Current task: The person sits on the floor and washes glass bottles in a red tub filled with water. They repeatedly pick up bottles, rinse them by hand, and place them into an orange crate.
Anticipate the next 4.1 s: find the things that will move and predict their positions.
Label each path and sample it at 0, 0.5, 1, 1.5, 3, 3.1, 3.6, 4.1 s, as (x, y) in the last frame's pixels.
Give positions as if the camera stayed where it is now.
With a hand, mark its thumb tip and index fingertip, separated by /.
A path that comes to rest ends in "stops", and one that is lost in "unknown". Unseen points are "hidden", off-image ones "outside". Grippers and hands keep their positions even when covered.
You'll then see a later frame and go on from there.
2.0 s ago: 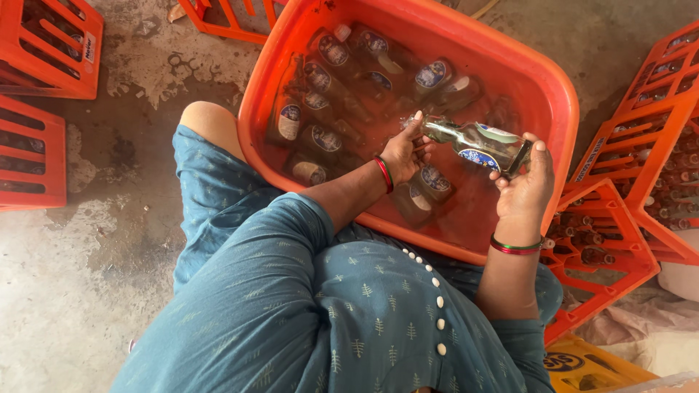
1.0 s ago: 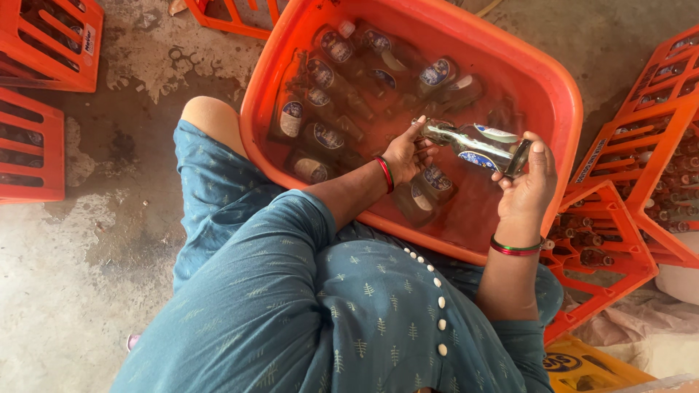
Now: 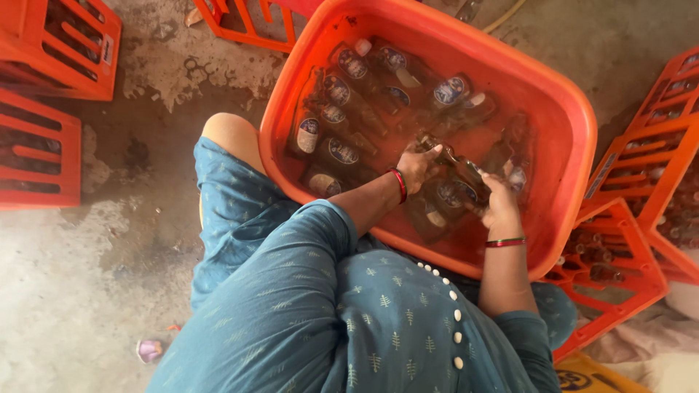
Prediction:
clear glass bottle with blue label: (463, 178) (464, 163) (495, 155) (504, 153) (449, 107) (436, 117) (434, 121) (448, 156)
left hand: (439, 148)/(433, 142) (413, 125)/(428, 136) (433, 130)/(441, 145) (435, 134)/(444, 150) (445, 162)/(431, 111) (433, 154)/(432, 117) (417, 137)/(422, 121) (437, 176)/(456, 145)
right hand: (486, 174)/(484, 173) (492, 167)/(501, 155) (532, 151)/(548, 148) (541, 150)/(562, 141) (519, 178)/(501, 185) (523, 187)/(508, 192) (526, 167)/(516, 167) (433, 196)/(434, 169)

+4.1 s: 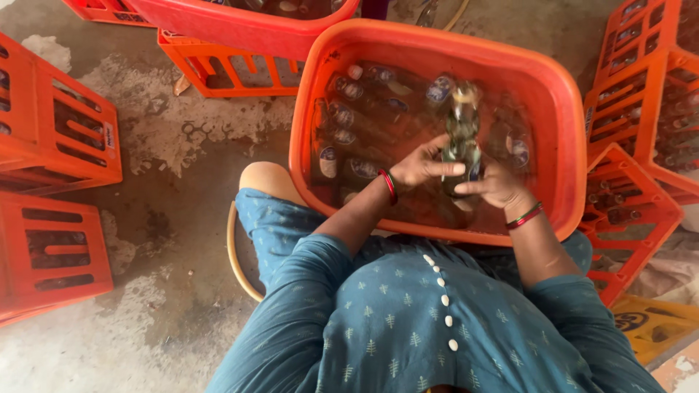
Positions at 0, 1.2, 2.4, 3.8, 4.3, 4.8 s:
clear glass bottle with blue label: (463, 147) (455, 139) (458, 114) (463, 89) (473, 84) (488, 98)
left hand: (461, 168)/(466, 136) (418, 139)/(411, 122) (434, 109)/(441, 71) (433, 116)/(439, 95) (435, 121)/(441, 98) (423, 97)/(432, 84)
right hand: (457, 187)/(451, 162) (484, 150)/(476, 129) (463, 153)/(455, 130) (507, 107)/(486, 78) (499, 82)/(473, 74) (511, 120)/(515, 75)

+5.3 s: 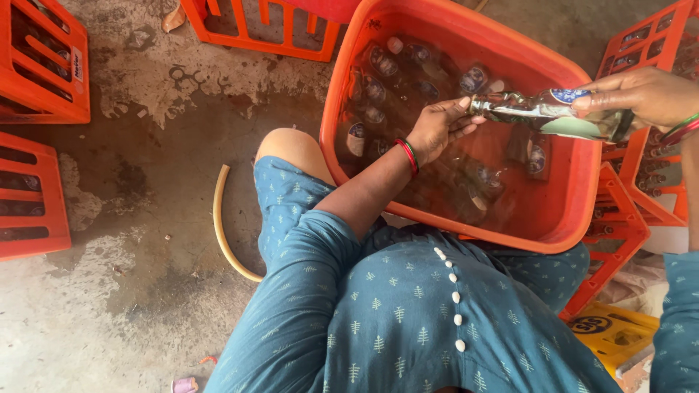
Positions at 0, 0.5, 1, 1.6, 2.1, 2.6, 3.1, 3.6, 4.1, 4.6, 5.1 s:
clear glass bottle with blue label: (546, 112) (510, 125) (537, 167) (594, 244) hidden hidden hidden hidden hidden hidden hidden
clear glass bottle with blue label: (481, 175) (481, 175) (481, 175) (481, 175) (481, 175) (481, 175) (485, 140) (470, 147) (480, 143) (487, 136) (501, 141)
left hand: (464, 100)/(478, 102) (480, 132)/(483, 121) (508, 184)/(529, 142) (429, 148)/(432, 138) (417, 162)/(424, 145) (412, 155)/(410, 146) (474, 111)/(462, 74) (438, 108)/(435, 113) (455, 113)/(448, 109) (462, 99)/(459, 90) (482, 93)/(472, 98)
right hand: (580, 103)/(578, 102) (558, 119)/(516, 128) (551, 178)/(573, 157) (601, 243)/(614, 254) unknown

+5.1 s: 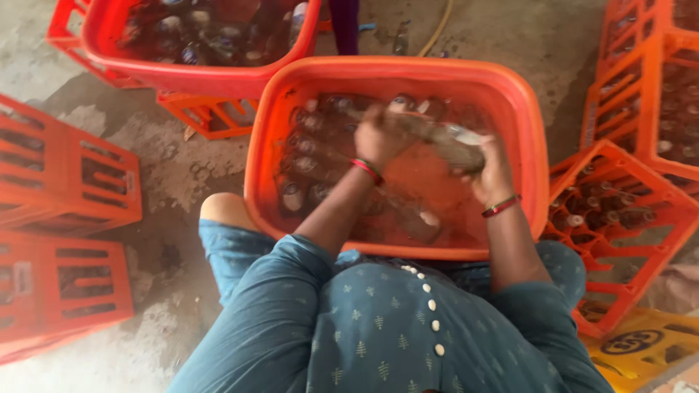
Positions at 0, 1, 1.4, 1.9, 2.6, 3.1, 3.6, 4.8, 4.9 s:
clear glass bottle with blue label: (439, 139) (434, 141) (439, 138) (463, 126) (450, 134) (453, 137) (457, 138) (467, 143) (466, 143)
left hand: (400, 103)/(397, 109) (393, 104)/(397, 107) (410, 117)/(414, 106) (410, 108)/(413, 101) (392, 130)/(403, 129) (395, 141)/(406, 136) (398, 138)/(408, 145) (401, 140)/(418, 153) (402, 142)/(418, 154)
right hand: (492, 137)/(476, 129) (484, 136)/(467, 137) (487, 134)/(463, 136) (521, 120)/(515, 123) (496, 120)/(493, 121) (489, 123)/(489, 122) (491, 122)/(490, 122) (491, 123)/(499, 117) (488, 123)/(495, 118)

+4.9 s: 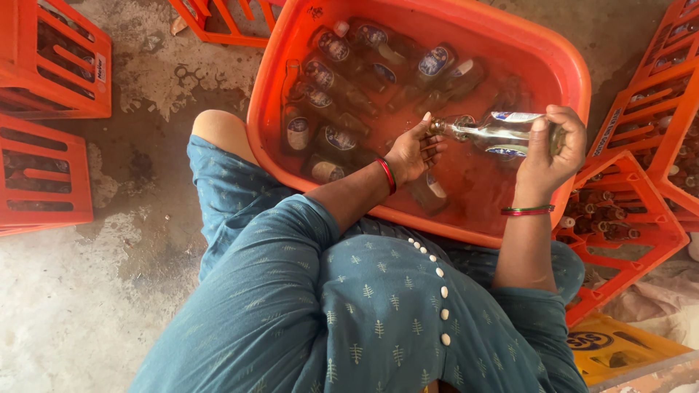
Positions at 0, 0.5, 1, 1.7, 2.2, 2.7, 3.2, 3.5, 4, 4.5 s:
clear glass bottle with blue label: (495, 133) (455, 147) (455, 151) (465, 136) (492, 130) (494, 135) (496, 130) (494, 112) (495, 116) (496, 134)
left hand: (427, 114)/(438, 132) (421, 125)/(420, 125) (426, 129)/(425, 126) (413, 106)/(423, 114) (425, 110)/(437, 125) (424, 121)/(439, 132) (426, 105)/(443, 113) (480, 123)/(493, 85) (479, 142)/(490, 99) (472, 166)/(487, 124)
right hand: (539, 118)/(550, 115) (491, 142)/(488, 138) (482, 150)/(483, 141) (501, 133)/(503, 135) (529, 122)/(552, 116) (516, 127)/(551, 121) (550, 119)/(559, 119) (510, 124)/(469, 131) (566, 99)/(555, 103) (536, 110)/(536, 93)

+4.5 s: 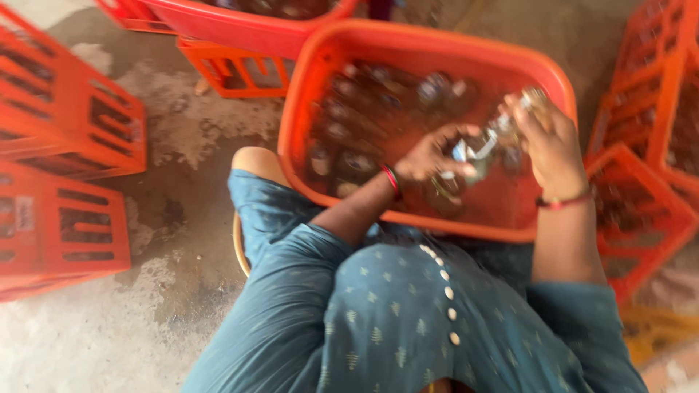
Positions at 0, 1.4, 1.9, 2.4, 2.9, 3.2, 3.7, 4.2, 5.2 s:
clear glass bottle with blue label: (489, 140) (462, 158) (472, 152) (480, 136) (479, 125) (476, 125) (470, 133) (474, 139) (650, 262)
left hand: (472, 171)/(480, 133) (422, 150)/(424, 150) (425, 145)/(425, 141) (424, 137)/(431, 135) (423, 134)/(424, 134) (424, 135)/(426, 133) (458, 193)/(456, 125) (453, 190)/(446, 118) (421, 178)/(423, 163)
right hand: (521, 115)/(519, 101) (487, 173)/(488, 144) (478, 174)/(489, 139) (504, 148)/(489, 128) (499, 123)/(479, 121) (489, 120)/(468, 116) (469, 169)/(467, 136) (513, 130)/(515, 108) (656, 265)/(673, 270)

